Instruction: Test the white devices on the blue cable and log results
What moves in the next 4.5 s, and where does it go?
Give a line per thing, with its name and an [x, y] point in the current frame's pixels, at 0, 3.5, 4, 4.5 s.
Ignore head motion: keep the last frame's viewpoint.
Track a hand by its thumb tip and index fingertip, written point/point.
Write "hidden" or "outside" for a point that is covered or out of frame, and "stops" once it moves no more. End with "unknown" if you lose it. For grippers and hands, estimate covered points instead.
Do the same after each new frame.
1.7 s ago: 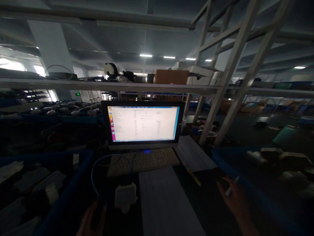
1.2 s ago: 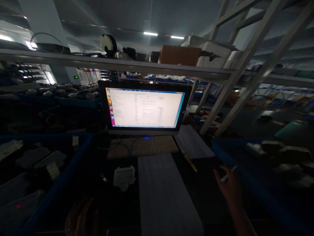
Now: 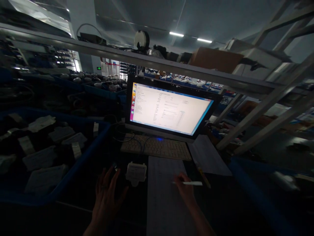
white pen: [189, 183] hidden [178, 173] [155, 160]
white plastic device: hidden outside [167, 183] [125, 181]
right hand: [175, 175]/[180, 184] outside [178, 179]/[172, 176] [150, 168]/[149, 163]

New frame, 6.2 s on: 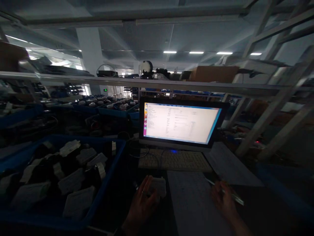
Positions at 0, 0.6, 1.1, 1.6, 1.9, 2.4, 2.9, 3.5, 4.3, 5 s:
white pen: [226, 191] [225, 189] [235, 186] [231, 185] [227, 179] [229, 178] [232, 183] [234, 187] [242, 195] [241, 196]
right hand: [219, 181]/[219, 192] [221, 176]/[218, 186] [237, 178]/[226, 180] [229, 179]/[227, 182] [235, 181]/[228, 177] [255, 187]/[231, 175] [250, 185]/[229, 179] [252, 188]/[240, 190] [236, 181]/[234, 189] [240, 185]/[239, 194]

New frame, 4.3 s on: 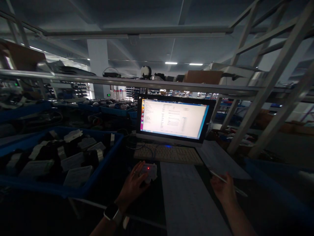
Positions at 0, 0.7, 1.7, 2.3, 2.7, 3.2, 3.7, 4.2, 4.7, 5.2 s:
white pen: [229, 184] [228, 185] [228, 184] [260, 193] [247, 196] [252, 199] stops
blue cable: [135, 146] [135, 146] [133, 139] [147, 137] [147, 138] [148, 139] stops
left hand: [146, 181]/[148, 174] [141, 175]/[138, 164] [134, 171]/[133, 167] [143, 166]/[143, 162] [143, 168]/[142, 163] stops
right hand: [224, 171]/[222, 179] [227, 175]/[226, 184] [227, 174]/[225, 184] [250, 177]/[237, 174] [235, 187]/[237, 181] [247, 195]/[244, 188] [251, 195]/[246, 189] [252, 196]/[247, 188] stops

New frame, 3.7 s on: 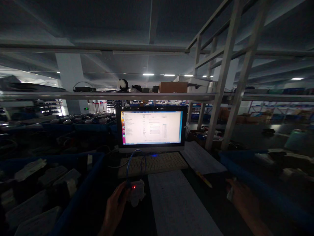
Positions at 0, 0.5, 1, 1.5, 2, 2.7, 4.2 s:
blue cable: [132, 153] [133, 153] [133, 154] [133, 154] [123, 155] [107, 157] [106, 159]
left hand: [128, 190]/[127, 183] [128, 191]/[128, 184] [128, 190]/[128, 183] [128, 191]/[128, 184] [124, 189]/[122, 184] [117, 185]/[113, 183] [117, 186]/[114, 185]

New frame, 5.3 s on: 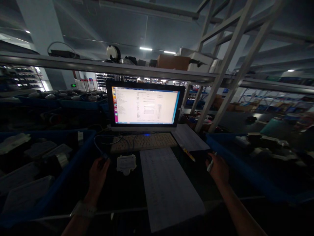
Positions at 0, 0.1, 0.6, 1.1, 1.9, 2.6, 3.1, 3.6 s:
white pen: [211, 163] [212, 163] [211, 162] [211, 163] [189, 159] [181, 161] [176, 163] [175, 163]
right hand: [207, 159]/[207, 154] [208, 160]/[207, 154] [207, 159]/[207, 153] [207, 160]/[207, 154] [181, 156]/[178, 155] [172, 162]/[172, 168] [167, 167]/[171, 172] [166, 169]/[170, 173]

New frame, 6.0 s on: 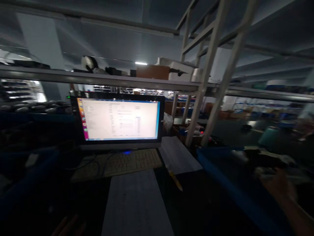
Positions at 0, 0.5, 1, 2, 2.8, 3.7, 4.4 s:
white pen: hidden hidden [187, 160] [168, 186] [182, 189] [183, 191] [183, 192]
white plastic device: hidden hidden [172, 169] [93, 200] [93, 193] stops

